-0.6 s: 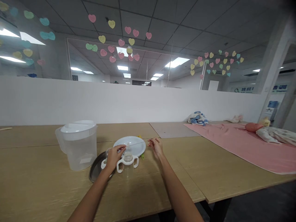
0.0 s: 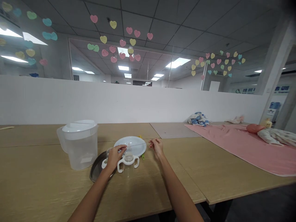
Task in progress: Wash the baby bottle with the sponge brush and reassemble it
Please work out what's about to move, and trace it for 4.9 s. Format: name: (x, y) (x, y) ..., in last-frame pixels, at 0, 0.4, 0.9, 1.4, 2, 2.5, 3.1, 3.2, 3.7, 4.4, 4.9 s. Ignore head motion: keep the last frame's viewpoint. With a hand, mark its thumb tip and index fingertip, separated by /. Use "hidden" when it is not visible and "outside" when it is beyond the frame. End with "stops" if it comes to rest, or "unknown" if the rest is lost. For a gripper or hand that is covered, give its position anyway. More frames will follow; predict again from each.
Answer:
left hand: (126, 148)/(127, 147) (126, 148)/(127, 147) (126, 148)/(127, 147) (126, 148)/(127, 147) (126, 148)/(127, 147) (126, 148)/(126, 147) (127, 148)/(129, 145) (128, 147)/(130, 143) (130, 146)/(131, 142) (132, 149)/(134, 145) (133, 148)/(133, 146)
right hand: (151, 140)/(152, 142) (152, 141)/(152, 142) (152, 141)/(152, 143) (152, 141)/(152, 142) (152, 141)/(152, 143) (151, 141)/(152, 142) (149, 140)/(149, 142) (149, 139)/(149, 142) (146, 140)/(146, 142) (138, 145)/(139, 147) (141, 142)/(140, 145)

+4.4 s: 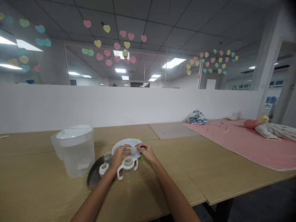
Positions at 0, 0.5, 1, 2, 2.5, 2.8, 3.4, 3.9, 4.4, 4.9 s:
clear disc with weighted straw: (132, 150) (133, 149) (133, 150) (125, 136) (124, 139) (123, 139) (128, 151) (126, 163) stops
thin wire straw brush: (136, 147) (137, 144) (144, 145) (139, 147) (138, 148) (137, 148) (137, 148) (133, 151) (132, 150) (127, 152)
white bottle collar with nipple: (104, 168) (104, 168) (104, 168) (104, 168) (104, 168) (104, 168) (104, 168) (106, 162) (107, 163) (116, 152)
left hand: (130, 152)/(132, 148) (131, 151)/(131, 149) (131, 151)/(131, 149) (125, 138)/(127, 138) (127, 142)/(128, 140) (126, 142)/(127, 140) (129, 154)/(131, 152) (107, 157)/(109, 158) (106, 160)/(107, 162) (113, 156)/(114, 153)
right hand: (136, 147)/(137, 150) (138, 144)/(138, 147) (150, 140)/(150, 141) (146, 143)/(146, 148) (146, 144)/(146, 148) (145, 144)/(145, 148) (144, 144)/(144, 149) (143, 148)/(142, 150) (143, 148)/(142, 150) (129, 154)/(131, 152)

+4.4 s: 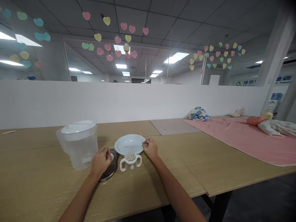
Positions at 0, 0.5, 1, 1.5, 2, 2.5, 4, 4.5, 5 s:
white bottle collar with nipple: (111, 157) (119, 147) (127, 149) (128, 147) (129, 147) (130, 148) (129, 152) stops
left hand: (109, 154)/(110, 156) (116, 150)/(117, 147) (123, 153)/(125, 151) (124, 152)/(124, 153) (125, 153)/(126, 154) (124, 153)/(125, 152) (130, 159)/(128, 150) (130, 159)/(126, 153) (124, 160)/(127, 153)
right hand: (144, 143)/(144, 145) (132, 149)/(133, 147) (127, 152)/(125, 146) (129, 154)/(127, 144) (131, 151)/(128, 144) (130, 152)/(129, 144) (132, 155)/(132, 151) (133, 155)/(133, 155) (120, 175)/(116, 167)

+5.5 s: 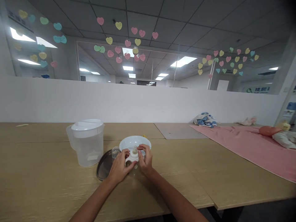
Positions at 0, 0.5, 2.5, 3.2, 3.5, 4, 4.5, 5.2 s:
clear dome bottle cap: (116, 152) (116, 152) (115, 153) (122, 148) (127, 149) (130, 149) (131, 149) (134, 151)
left hand: (134, 161)/(131, 152) (135, 161)/(134, 156) (116, 155)/(116, 151) (122, 155)/(120, 149) (124, 157)/(124, 150) (125, 157)/(126, 148) (131, 163)/(126, 145) (130, 162)/(126, 144)
right hand: (140, 152)/(140, 147) (135, 155)/(136, 143) (129, 156)/(133, 154) (128, 157)/(132, 153) (129, 157)/(131, 147) (130, 157)/(132, 143) (131, 156)/(135, 144) (132, 157)/(135, 151)

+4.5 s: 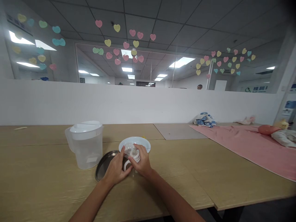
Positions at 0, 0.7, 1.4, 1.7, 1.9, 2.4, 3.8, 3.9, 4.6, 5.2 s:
clear dome bottle cap: (130, 150) (133, 152) (133, 151) (133, 151) (133, 151) (133, 150) (134, 150) (136, 151) (143, 148) (136, 145)
left hand: (131, 164)/(124, 146) (129, 164)/(125, 145) (128, 164)/(128, 147) (128, 164)/(128, 148) (129, 164)/(128, 148) (134, 168)/(131, 152) (134, 169)/(134, 153) stops
right hand: (130, 158)/(134, 146) (131, 159)/(134, 152) (131, 159)/(134, 154) (131, 159)/(135, 156) (131, 159)/(135, 156) (134, 158)/(136, 144) (133, 157)/(136, 155) (135, 156)/(137, 152) (142, 147)/(147, 137) (143, 143)/(140, 148)

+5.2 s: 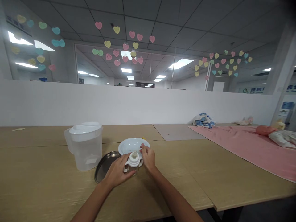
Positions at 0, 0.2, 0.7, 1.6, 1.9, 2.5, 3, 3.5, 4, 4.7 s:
clear disc with weighted straw: hidden hidden hidden (131, 171) (131, 170) (131, 160) (131, 159) (131, 160) (132, 158) (133, 157)
white bottle collar with nipple: (134, 157) (134, 157) (134, 157) (130, 156) (130, 154) (133, 149) (133, 148) (132, 149) (135, 147) (138, 151)
left hand: (134, 171)/(133, 155) (133, 171)/(133, 155) (135, 170)/(134, 158) (130, 175)/(133, 165) (131, 173)/(133, 164) (131, 174)/(133, 162) stops
right hand: (142, 144)/(139, 149) (142, 145)/(139, 151) (130, 160)/(134, 157) (138, 153)/(134, 149) (136, 153)/(137, 142) (135, 151)/(135, 146) (135, 152)/(134, 145) (134, 154)/(133, 145) (140, 147)/(139, 141) (140, 146)/(132, 147)

